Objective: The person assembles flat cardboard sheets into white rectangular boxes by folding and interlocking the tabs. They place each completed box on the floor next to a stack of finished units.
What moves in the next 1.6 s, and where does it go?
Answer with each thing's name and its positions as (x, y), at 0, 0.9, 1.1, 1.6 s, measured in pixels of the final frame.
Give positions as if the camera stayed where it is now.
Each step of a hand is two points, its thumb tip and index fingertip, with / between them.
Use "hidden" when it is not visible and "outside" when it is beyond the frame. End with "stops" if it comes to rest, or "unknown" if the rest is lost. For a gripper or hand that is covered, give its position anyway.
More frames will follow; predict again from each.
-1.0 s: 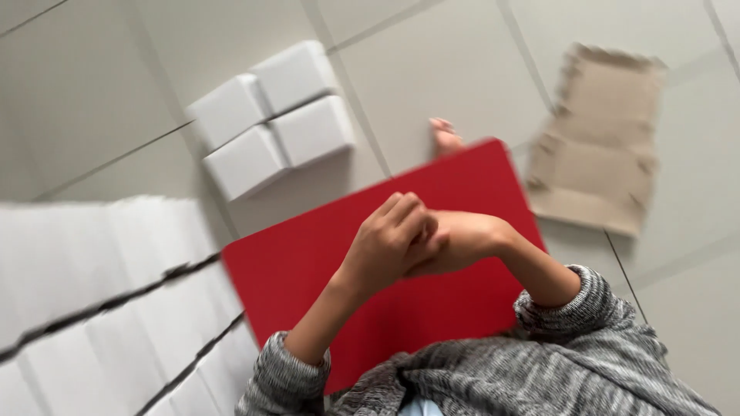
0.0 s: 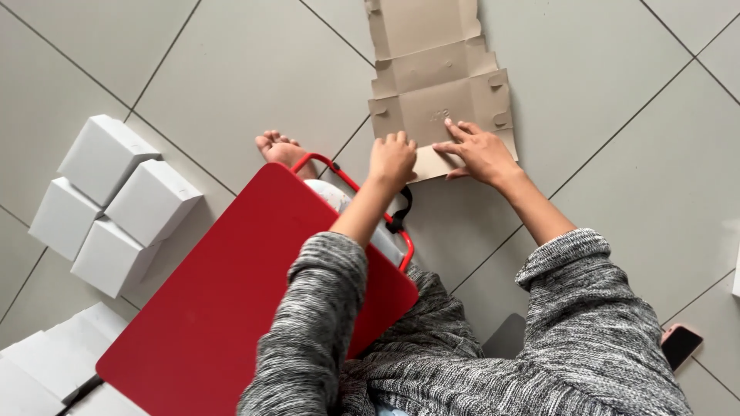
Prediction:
flat brown cardboard box blank: (432, 69) (263, 182) (136, 266) (157, 384)
left hand: (414, 179)/(410, 147) (240, 67)/(285, 51) (157, 357)/(180, 320) (252, 388)/(242, 366)
right hand: (451, 179)/(437, 150) (554, 25)/outside (352, 236)/(336, 243) (280, 353)/(249, 346)

